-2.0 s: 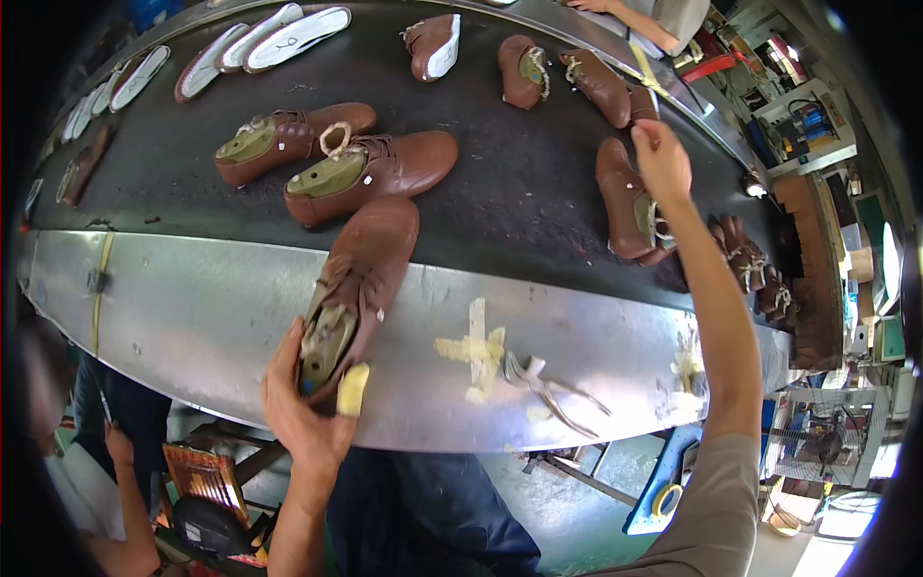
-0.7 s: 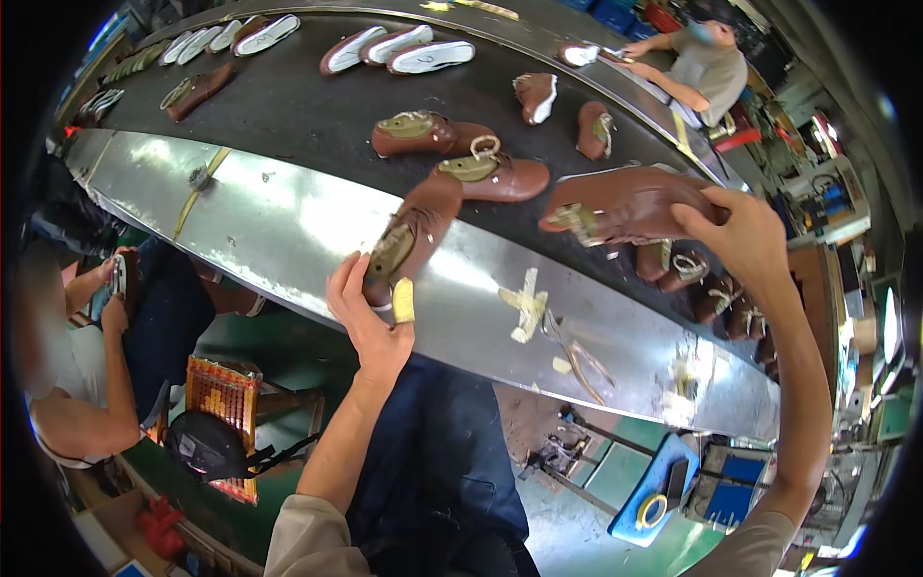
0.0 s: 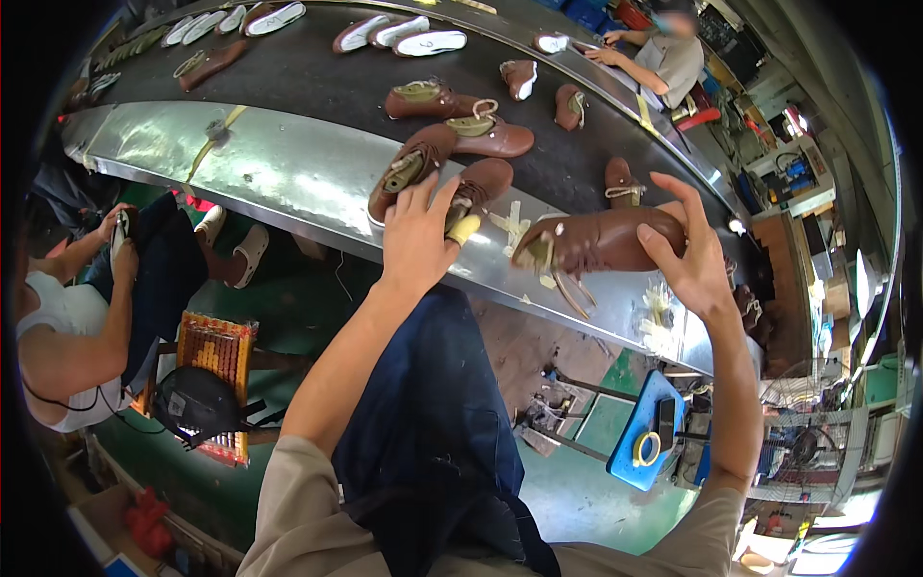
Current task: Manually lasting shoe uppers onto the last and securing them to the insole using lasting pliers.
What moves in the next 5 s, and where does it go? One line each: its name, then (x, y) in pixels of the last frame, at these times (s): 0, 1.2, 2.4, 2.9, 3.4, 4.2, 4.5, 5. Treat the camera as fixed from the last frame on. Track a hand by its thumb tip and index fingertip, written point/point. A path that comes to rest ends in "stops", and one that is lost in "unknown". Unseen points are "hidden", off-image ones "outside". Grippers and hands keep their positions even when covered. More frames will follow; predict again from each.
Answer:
brown leather shoe on last: (477, 192) (449, 238) stops
brown leather shoe on last: (598, 241) (439, 354) (429, 392) (431, 394) (428, 397) (431, 398) stops
metal lasting pliers: (571, 288) (556, 258) (463, 401) (457, 389) (472, 392) (449, 413) (438, 414) (439, 385)
left hand: (457, 228)/(458, 181) (396, 336)/(429, 335) (419, 362)/(415, 335) (425, 365)/(424, 340) (420, 367)/(429, 340) (406, 382)/(408, 356) (406, 391)/(402, 359) (427, 410)/(407, 352)
right hand: (645, 234)/(658, 183) (561, 273)/(571, 253) (460, 383)/(438, 401) (448, 401)/(456, 399) (468, 414)/(469, 412) (464, 423)/(474, 415) (438, 427)/(456, 428) (442, 395)/(456, 393)

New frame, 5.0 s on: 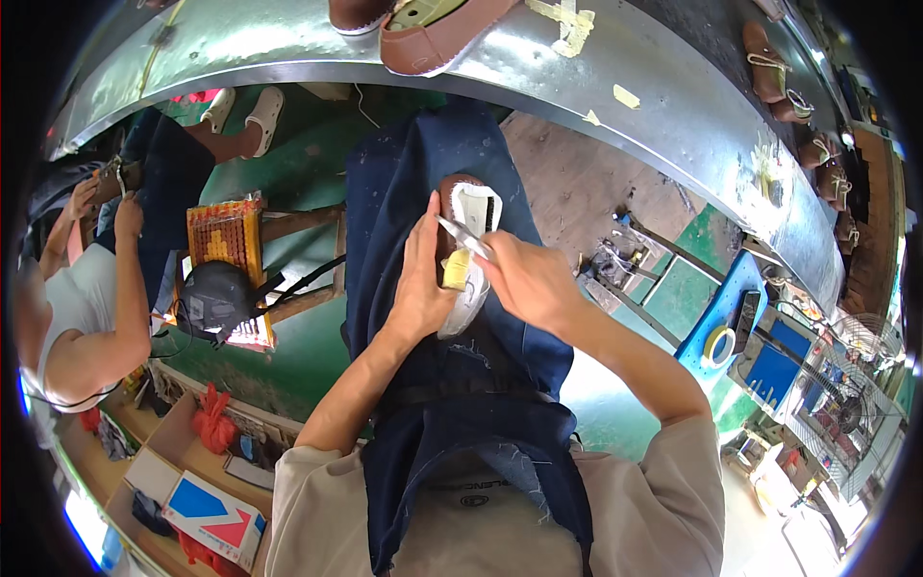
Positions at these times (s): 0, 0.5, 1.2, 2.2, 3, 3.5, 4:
brown leather shoe on last: (466, 252) (461, 251) (396, 299) (455, 252) (456, 248) stops
metal lasting pliers: (470, 241) (469, 246) (523, 229) (488, 238) (472, 270) (479, 253) (457, 252)
left hand: (462, 269)/(429, 197) (471, 295)/(429, 201) (344, 330)/(321, 289) (406, 196)/(446, 190) (434, 261)/(432, 220) (456, 265)/(416, 210) (476, 282)/(419, 204)
right hand: (473, 256)/(494, 252) (479, 272)/(497, 262) (508, 235)/(508, 239) (494, 271)/(510, 278) (478, 286)/(502, 277) (484, 275)/(491, 252) (472, 264)/(489, 259)

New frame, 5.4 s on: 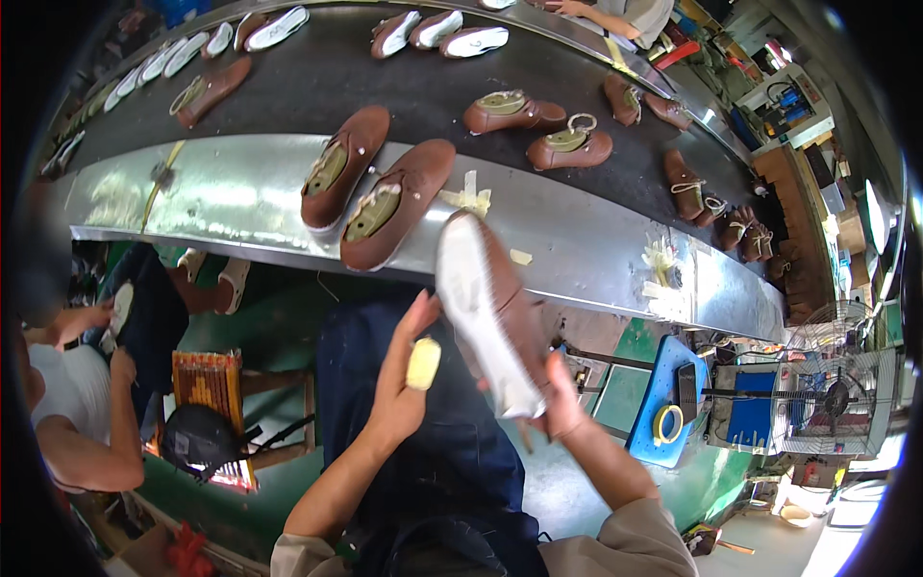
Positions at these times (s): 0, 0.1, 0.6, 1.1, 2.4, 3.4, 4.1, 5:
brown leather shoe on last: (398, 205) (398, 205) (397, 207) (417, 383) (403, 401) (412, 404) (400, 407) (405, 405)
brown leather shoe on last: (490, 313) (560, 249) (618, 192) stops
metal lasting pliers: (522, 418) (547, 377) (627, 210) (475, 374) (439, 340) (442, 401) (424, 389) (415, 351)
left hand: (423, 354)/(416, 297) (379, 344)/(372, 297) (394, 252)/(348, 216) (439, 460)/(408, 419) (381, 372)/(383, 334) (398, 378)/(390, 347) (378, 377)/(385, 345) (383, 385)/(384, 344)
right hand: (554, 350)/(492, 343) (606, 289)/(548, 285) (608, 218)/(613, 212) (437, 416)/(463, 396) (416, 369)/(430, 349) (436, 395)/(420, 399) (418, 407)/(431, 400) (418, 368)/(433, 364)

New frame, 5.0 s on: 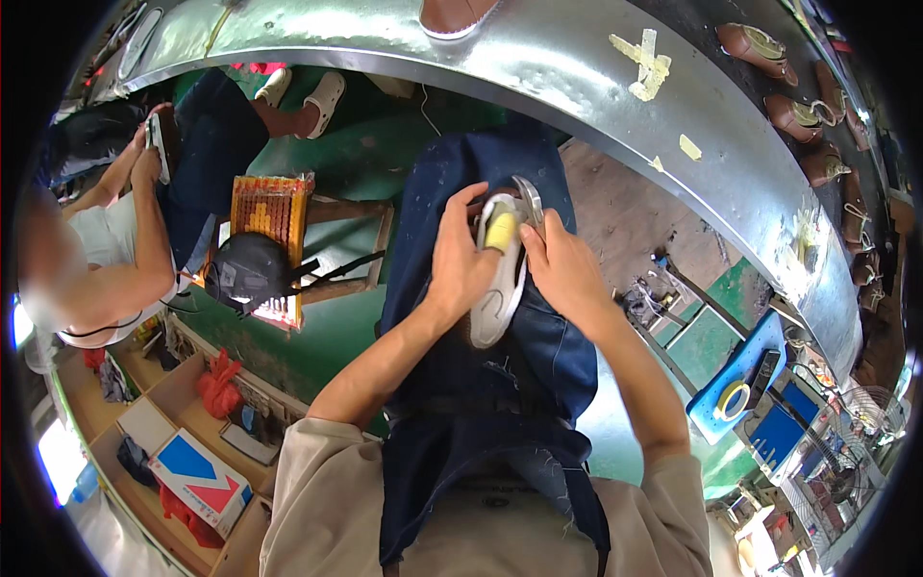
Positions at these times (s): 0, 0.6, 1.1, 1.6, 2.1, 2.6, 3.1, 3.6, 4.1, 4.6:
brown leather shoe on last: (498, 267) (509, 277) (501, 275) (503, 275) (493, 272) (443, 312) (497, 262) (503, 260) (507, 263) (503, 249)
metal lasting pliers: (531, 209) (471, 355) (520, 263) (549, 251) (523, 224) (587, 231) (533, 265) (539, 307) (512, 283) (523, 270)
left hand: (480, 237)/(495, 191) (485, 250)/(504, 221) (488, 250)/(494, 211) (500, 276)/(498, 207) (496, 284)/(481, 212) (373, 314)/(366, 271) (485, 200)/(497, 184) (470, 244)/(477, 211) (483, 256)/(483, 213) (498, 274)/(467, 206)
right hand: (529, 230)/(546, 230) (511, 370)/(508, 353) (520, 285)/(537, 279) (538, 274)/(546, 262) (522, 251)/(538, 246) (562, 242)/(567, 245) (541, 291)/(540, 279) (534, 306)/(526, 302) (532, 298)/(549, 293) (521, 289)/(532, 289)

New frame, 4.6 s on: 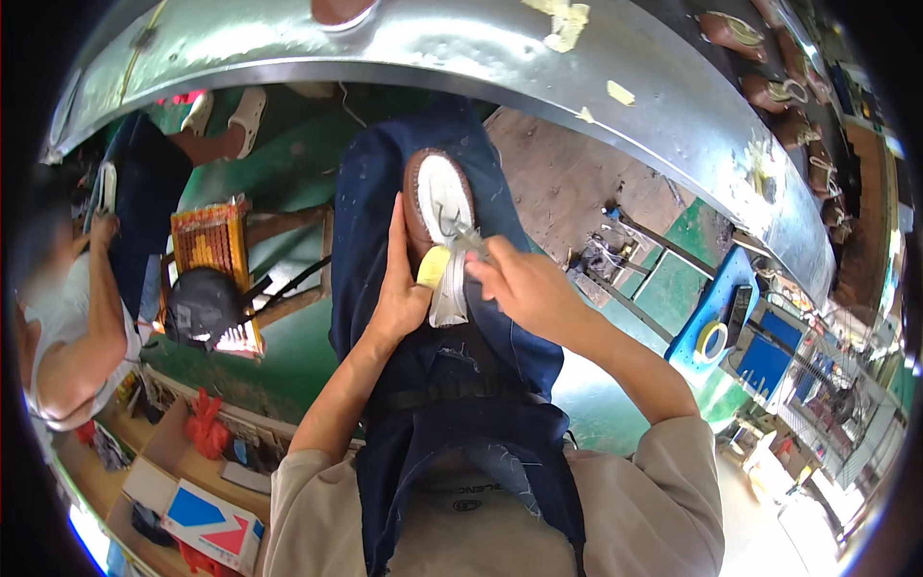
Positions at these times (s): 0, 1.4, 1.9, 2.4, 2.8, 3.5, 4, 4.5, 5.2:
brown leather shoe on last: (343, 13) (343, 13) outside (410, 247) (441, 253) (435, 258) (446, 251) stops
brown leather shoe on last: (443, 231) (444, 211) (732, 18) (739, 33) stops
metal lasting pliers: (470, 248) (522, 261) (733, 63) (599, 179) (502, 252) (463, 221) (508, 192) (456, 297) (481, 244)
left hand: (445, 256)/(402, 192) (395, 150)/(455, 155) (371, 18)/outside (378, 177)/(389, 174) (439, 208)/(433, 158) (413, 210)/(422, 171) (419, 213)/(443, 165) (413, 203)/(428, 178) (441, 258)/(415, 193)
right hand: (471, 268)/(482, 266) (516, 265)/(507, 258) (716, 34)/(718, 48) (588, 187)/(581, 170) (496, 255)/(475, 244) (462, 242)/(479, 232) (479, 233)/(495, 226) (480, 302)/(490, 289) (480, 277)/(494, 265)

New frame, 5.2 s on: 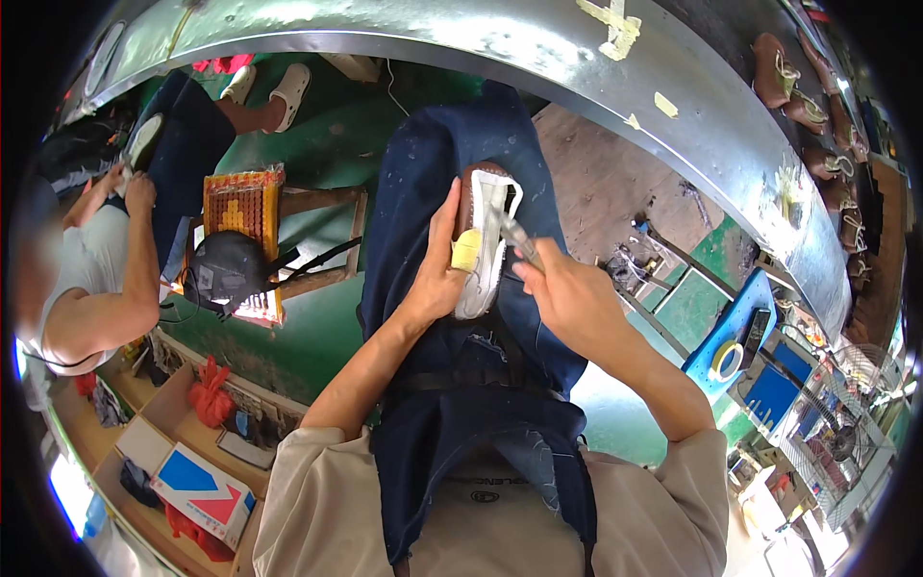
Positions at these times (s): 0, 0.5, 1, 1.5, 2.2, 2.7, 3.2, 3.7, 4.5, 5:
brown leather shoe on last: (485, 241) (517, 243) (484, 227) (487, 239) (470, 235) (478, 236) (480, 238) (491, 245) (475, 235) (759, 92)
metal lasting pliers: (516, 239) (568, 297) (521, 279) (492, 245) (492, 257) (492, 282) (527, 285) (524, 248) (672, 91) (699, 112)
left hand: (474, 251)/(455, 184) (502, 285)/(462, 188) (442, 205)/(456, 183) (454, 214)/(456, 177) (465, 239)/(445, 191) (475, 234)/(452, 192) (482, 282)/(436, 207) (463, 210)/(468, 183) (465, 192)/(479, 178) (569, 43)/(594, 7)
right hand: (513, 270)/(527, 261) (552, 253)/(541, 272) (523, 278)/(516, 285) (510, 271)/(529, 263) (492, 271)/(499, 280) (508, 303)/(529, 299) (532, 307)/(546, 309) (518, 243)/(521, 260) (662, 146)/(666, 127) (775, 106)/(751, 100)

